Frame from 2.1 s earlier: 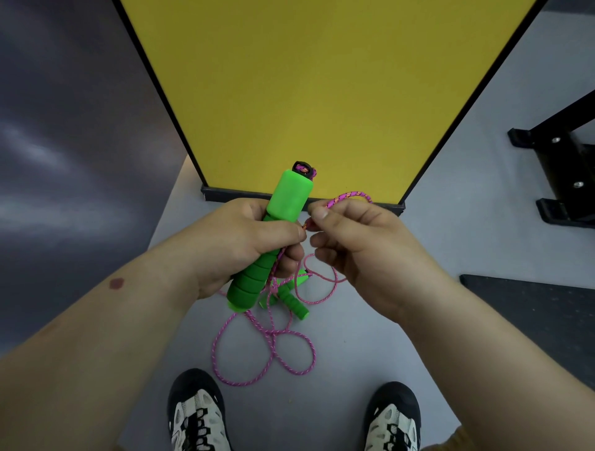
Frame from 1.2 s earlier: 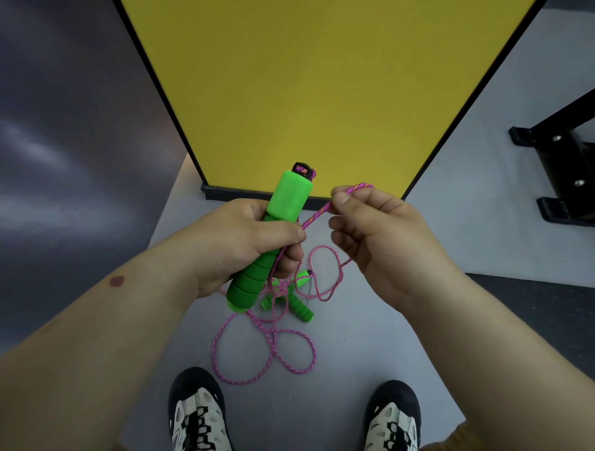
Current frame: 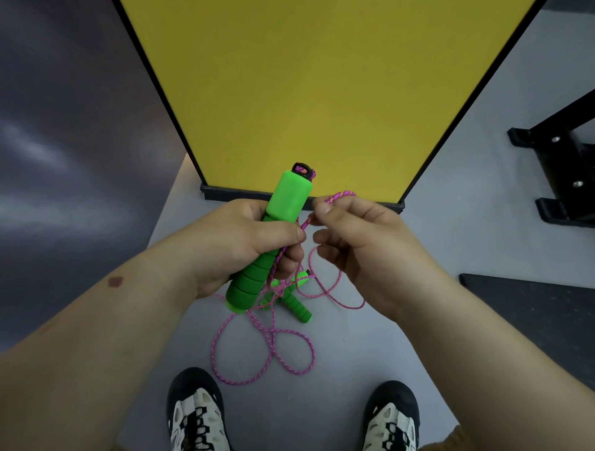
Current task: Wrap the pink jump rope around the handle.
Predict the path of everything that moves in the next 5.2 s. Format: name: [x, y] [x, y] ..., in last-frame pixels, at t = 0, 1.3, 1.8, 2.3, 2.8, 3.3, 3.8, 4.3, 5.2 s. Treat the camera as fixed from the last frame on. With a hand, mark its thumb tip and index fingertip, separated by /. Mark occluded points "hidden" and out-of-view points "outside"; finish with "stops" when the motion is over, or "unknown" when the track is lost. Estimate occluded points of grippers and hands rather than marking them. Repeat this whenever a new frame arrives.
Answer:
right hand: [318, 209]/[315, 213] [350, 188]/[345, 190] [314, 214]/[312, 217] [347, 186]/[346, 191] [334, 198]/[329, 199] [317, 212]/[311, 213] [357, 182]/[352, 186] [320, 208]/[316, 213] [322, 208]/[318, 210]

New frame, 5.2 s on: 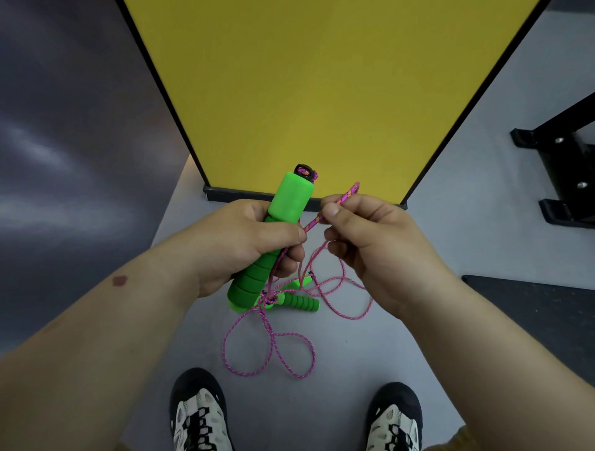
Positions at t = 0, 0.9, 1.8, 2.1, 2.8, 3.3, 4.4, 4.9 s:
pink jump rope with green handles: [277, 229] [278, 228] [278, 230] [280, 230] [278, 229] [279, 232] [276, 263] [282, 263]
left hand: [306, 235]/[303, 241] [307, 237]/[303, 242] [306, 239]/[301, 242] [307, 240]/[302, 242] [305, 237]/[301, 243] [307, 241]/[303, 246] [312, 250]/[313, 247] [304, 255]/[311, 236]
right hand: [325, 210]/[321, 212] [339, 197]/[336, 200] [347, 192]/[342, 194] [338, 196]/[337, 202] [361, 180]/[356, 184] [339, 197]/[338, 198] [354, 184]/[352, 187] [362, 175]/[362, 177]

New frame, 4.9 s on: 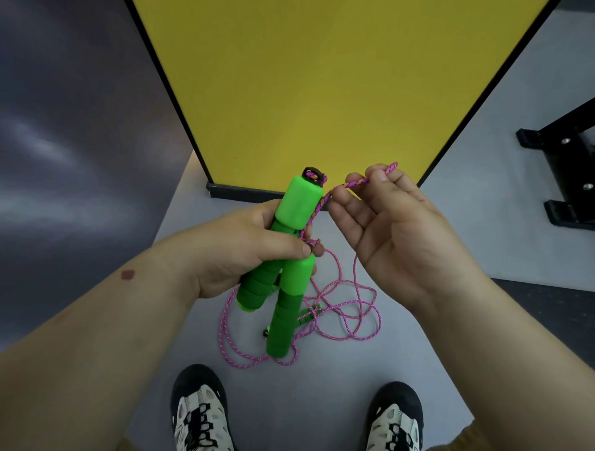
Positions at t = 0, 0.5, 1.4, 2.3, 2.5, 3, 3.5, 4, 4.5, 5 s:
pink jump rope with green handles: [286, 260] [287, 252] [304, 233] [306, 236] [306, 234] [295, 217] [288, 226] [303, 233] [300, 224] [286, 209]
left hand: [309, 253]/[316, 233] [293, 264]/[316, 249] [276, 251]/[293, 203] [294, 255]/[293, 216] [283, 250]/[281, 222] [265, 237]/[269, 210] [254, 240]/[263, 215] [274, 245]/[284, 216] [273, 239]/[284, 211] [252, 228]/[259, 206]
right hand: [369, 173]/[369, 174] [396, 157]/[397, 160] [322, 201]/[336, 167] [342, 191]/[338, 212] [347, 188]/[336, 203] [349, 219]/[333, 226] [316, 260]/[329, 267] [323, 198]/[319, 196] [339, 197]/[319, 196] [310, 240]/[313, 252]

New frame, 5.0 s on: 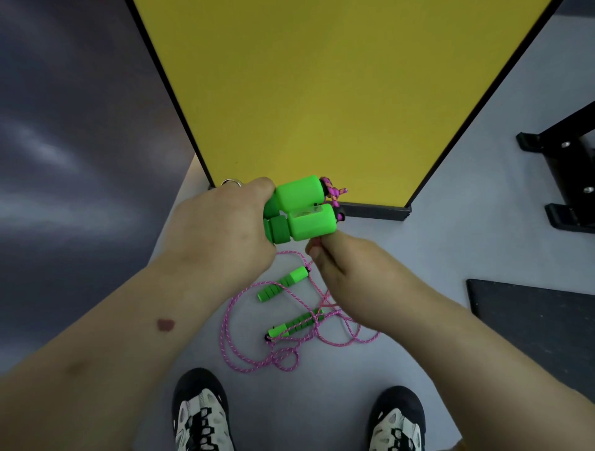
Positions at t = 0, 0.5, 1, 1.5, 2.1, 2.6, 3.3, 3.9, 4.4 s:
pink jump rope with green handles: [288, 214] [285, 233] [295, 242] [302, 221] [279, 209] [282, 220] [302, 237] [298, 212] [281, 206]
left hand: [255, 232]/[261, 211] [251, 240]/[267, 219] [262, 249]/[275, 228] [262, 237]/[273, 215] [239, 224]/[251, 202] [247, 227]/[260, 208] [262, 237]/[282, 213] [251, 224]/[261, 204] [239, 222]/[247, 201]
right hand: [311, 244]/[314, 256] [331, 245]/[315, 241] [328, 204]/[326, 192] [336, 227]/[341, 243] [300, 259]/[296, 275] [322, 233]/[296, 228] [319, 183]/[314, 196] [326, 236]/[324, 252] [297, 243]/[306, 272]

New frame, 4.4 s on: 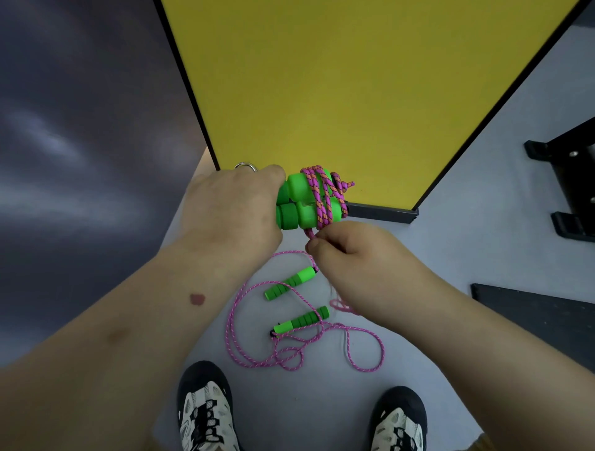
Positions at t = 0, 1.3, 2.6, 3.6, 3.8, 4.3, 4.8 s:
pink jump rope with green handles: [302, 201] [327, 229] [307, 228] [326, 210] [318, 216] [311, 203] [324, 229]
left hand: [258, 216]/[268, 195] [292, 229]/[302, 212] [293, 237]/[291, 205] [309, 244]/[291, 193] [267, 234]/[277, 198] [297, 233]/[280, 193] [306, 254]/[310, 201]
right hand: [318, 238]/[325, 267] [323, 186]/[339, 206] [322, 208]/[311, 218] [365, 227]/[372, 230] [343, 236]/[350, 247] [303, 240]/[327, 263] [318, 188]/[326, 195]

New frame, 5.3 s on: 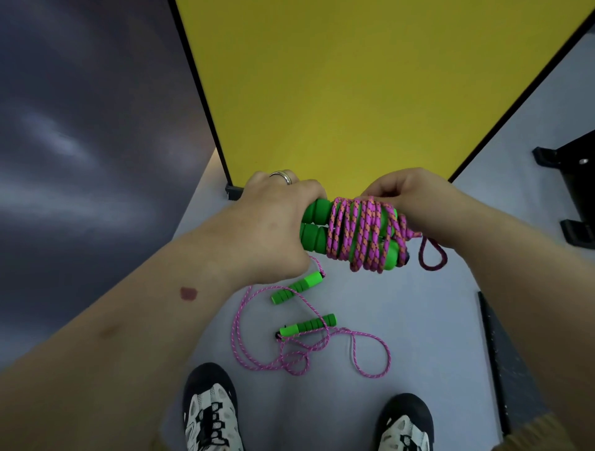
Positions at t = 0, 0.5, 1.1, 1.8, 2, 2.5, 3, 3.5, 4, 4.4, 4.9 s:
pink jump rope with green handles: [344, 232] [334, 202] [328, 230] [354, 150] [294, 120] [265, 126] [255, 128] [245, 106] [247, 107] [252, 128] [285, 147]
left hand: [301, 246]/[324, 211] [308, 229]/[306, 185] [310, 243]/[320, 197] [313, 218]/[342, 185] [319, 154]/[326, 163] [299, 144]/[311, 145] [290, 138]/[294, 144] [287, 131]/[286, 131] [301, 146]/[294, 137] [312, 165]/[305, 153] [314, 153]/[314, 157]
right hand: [361, 205]/[361, 212] [328, 235]/[329, 265] [317, 214]/[335, 209] [341, 189]/[334, 196] [325, 192]/[313, 191] [313, 205]/[320, 211] [305, 205]/[316, 206] [295, 196]/[304, 204] [309, 187]/[320, 179] [308, 190]/[313, 181] [312, 213]/[313, 195]

